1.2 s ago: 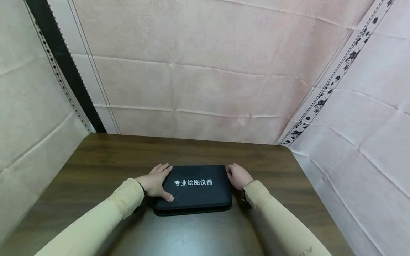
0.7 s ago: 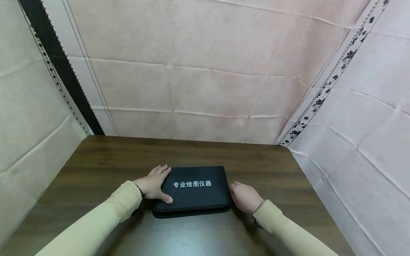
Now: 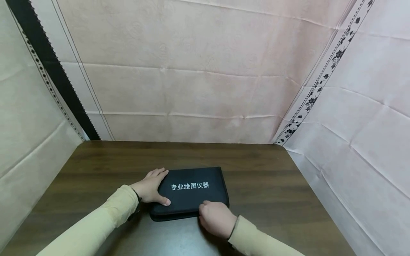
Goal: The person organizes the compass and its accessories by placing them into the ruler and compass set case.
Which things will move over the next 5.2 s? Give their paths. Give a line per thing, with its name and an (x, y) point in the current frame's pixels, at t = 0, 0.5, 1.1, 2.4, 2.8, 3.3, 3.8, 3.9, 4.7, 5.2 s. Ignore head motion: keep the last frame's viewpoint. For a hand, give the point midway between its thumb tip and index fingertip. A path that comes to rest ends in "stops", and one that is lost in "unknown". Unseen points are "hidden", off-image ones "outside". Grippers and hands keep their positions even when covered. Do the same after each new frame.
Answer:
right hand: (200, 217) (168, 219) (201, 191) (202, 180) stops

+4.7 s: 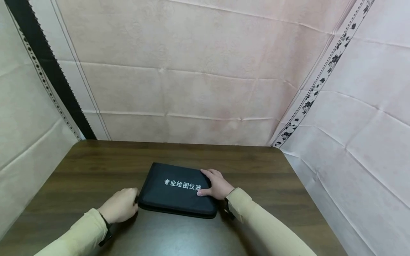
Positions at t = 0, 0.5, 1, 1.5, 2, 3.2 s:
black zippered compass set case: (179, 190) (179, 190) (173, 203) stops
left hand: (137, 201) (134, 190) (130, 186) (133, 185) (151, 168) unknown
right hand: (198, 181) (197, 182) (190, 188) (193, 187) (202, 168) unknown

